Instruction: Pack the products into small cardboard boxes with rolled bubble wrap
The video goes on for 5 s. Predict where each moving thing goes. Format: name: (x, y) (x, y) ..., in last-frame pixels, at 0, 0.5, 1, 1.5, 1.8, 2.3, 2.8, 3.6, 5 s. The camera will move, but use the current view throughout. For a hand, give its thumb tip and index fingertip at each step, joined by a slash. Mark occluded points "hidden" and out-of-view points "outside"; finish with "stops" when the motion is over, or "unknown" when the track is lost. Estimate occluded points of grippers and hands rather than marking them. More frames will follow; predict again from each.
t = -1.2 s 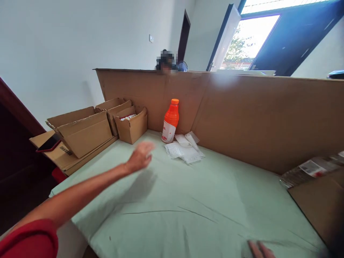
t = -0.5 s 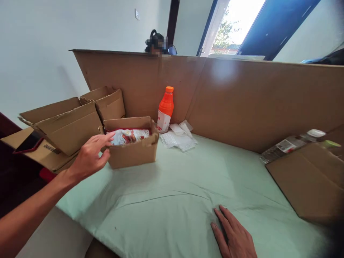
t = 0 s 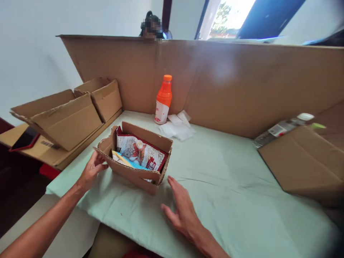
small cardboard box with white and blue packets: (135, 158) (171, 150) (179, 154) (177, 156) (173, 150) (172, 149) (172, 147) (170, 134) (170, 134)
bubble wrap strip: hidden hidden hidden (193, 121) (217, 153) (209, 168) (215, 188) (211, 187) (207, 194)
left hand: (108, 165)/(108, 149) (148, 165)/(145, 149) (150, 166)/(147, 153) (150, 167)/(145, 151) (151, 163)/(147, 154) (152, 162)/(148, 152) (153, 163)/(148, 153) (147, 166)/(141, 153) (186, 209)/(208, 198)
right hand: (166, 204)/(169, 180) (187, 174)/(186, 165) (205, 143)/(200, 144) (198, 120)/(195, 118) (216, 153)/(213, 150) (206, 167)/(204, 161) (219, 191)/(215, 181) (220, 178)/(215, 171) (220, 226)/(208, 215)

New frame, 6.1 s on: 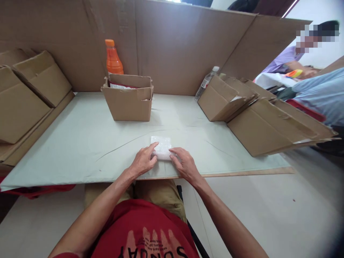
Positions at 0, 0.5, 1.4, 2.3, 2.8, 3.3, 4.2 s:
small cardboard box with white and blue packets: (129, 99) (129, 99) (136, 97) (127, 122) (125, 117) (135, 113) (256, 134)
bubble wrap strip: (161, 148) (158, 145) (158, 148) (122, 118) (119, 120) hidden hidden
left hand: (153, 157)/(159, 143) (146, 154)/(143, 140) (124, 95)/(128, 80) (118, 138)/(130, 132) (93, 140)/(82, 119) (118, 128)/(114, 124) (228, 146)/(224, 127)
right hand: (172, 155)/(167, 152) (163, 153)/(159, 149) (161, 146)/(161, 150) (131, 117)/(135, 120) (158, 94)/(163, 98) (153, 130)/(156, 127) (248, 162)/(260, 156)

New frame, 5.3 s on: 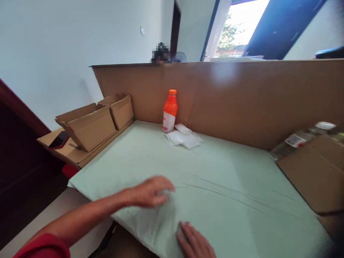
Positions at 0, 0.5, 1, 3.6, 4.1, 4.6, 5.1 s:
small cardboard box with two red snack bags: (87, 127) (87, 124) (166, 171) (145, 147) (155, 147) (160, 148) (160, 160)
bubble wrap strip: hidden hidden hidden (183, 139) (203, 135) (216, 161) (216, 161)
left hand: (166, 197)/(175, 190) (90, 122)/(94, 112) (142, 191)/(162, 185) (143, 167)/(134, 161) (144, 166)/(138, 161) (142, 167)/(139, 160) (136, 169)/(133, 170)

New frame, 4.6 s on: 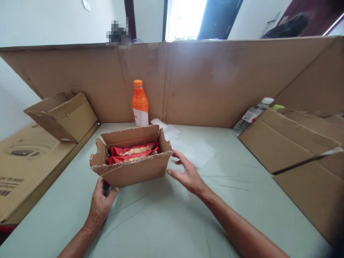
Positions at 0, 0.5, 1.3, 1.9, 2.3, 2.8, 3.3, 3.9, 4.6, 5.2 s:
small cardboard box with two red snack bags: (133, 158) (137, 173) (130, 158) stops
bubble wrap strip: (196, 152) (196, 152) (190, 156) (189, 190) (188, 194) (192, 210) (192, 207) (188, 207) (186, 231) (175, 237)
left hand: (117, 185)/(111, 177) (110, 191)/(106, 193) (113, 189)/(101, 176) (168, 215)/(162, 185) (167, 234)/(161, 198) (174, 240)/(175, 209) outside/(186, 235) (177, 245)/(183, 224) (173, 252)/(180, 229) (171, 240)/(159, 206)

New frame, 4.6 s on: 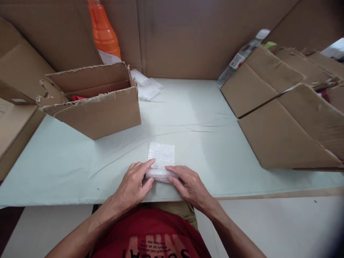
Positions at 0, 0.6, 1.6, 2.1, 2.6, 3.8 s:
small cardboard box with two red snack bags: (94, 101) (94, 101) (95, 142) (91, 150) (116, 145) (237, 95)
bubble wrap strip: (161, 161) (152, 166) (227, 123) (131, 158) (138, 156) hidden
left hand: (150, 175)/(156, 160) (148, 168)/(139, 149) (85, 174)/(96, 158) (78, 188)/(86, 184) (77, 171)/(56, 154) (212, 103)/(197, 92)
right hand: (171, 175)/(164, 167) (163, 172)/(159, 163) (211, 128)/(220, 107) (137, 155)/(144, 162) (177, 154)/(176, 139) (228, 133)/(236, 121)

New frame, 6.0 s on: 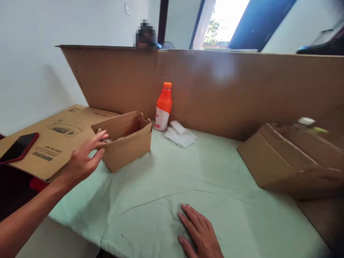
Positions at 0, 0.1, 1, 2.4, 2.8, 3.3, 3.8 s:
small cardboard box with red and pink packets: (125, 140) (131, 154) (160, 153) (168, 157) stops
bubble wrap strip: hidden hidden hidden (218, 226) (218, 218) (204, 220) (207, 213)
left hand: (106, 149)/(106, 132) (96, 168)/(86, 145) (147, 173)/(140, 164) (215, 227)/(207, 188) (196, 254)/(194, 228) (172, 249)/(181, 228) (170, 250)/(182, 221)

